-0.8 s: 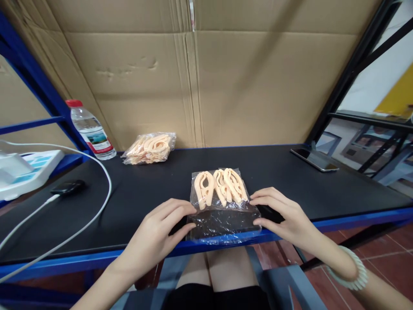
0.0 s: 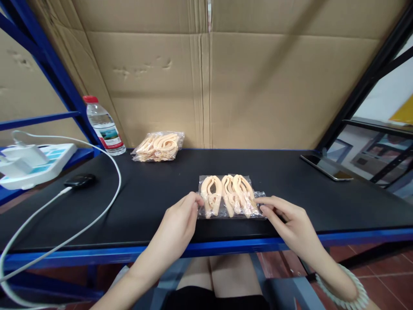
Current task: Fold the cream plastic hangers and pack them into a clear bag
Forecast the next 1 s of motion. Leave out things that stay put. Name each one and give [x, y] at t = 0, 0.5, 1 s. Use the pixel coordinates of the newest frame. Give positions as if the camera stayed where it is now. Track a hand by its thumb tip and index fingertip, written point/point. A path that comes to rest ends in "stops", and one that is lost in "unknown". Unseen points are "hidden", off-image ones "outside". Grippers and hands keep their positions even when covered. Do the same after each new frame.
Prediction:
left hand: [197, 203]/[202, 210] [203, 218]/[208, 209] [199, 212]/[205, 210]
right hand: [263, 208]/[255, 205] [263, 218]/[256, 206] [271, 212]/[255, 207]

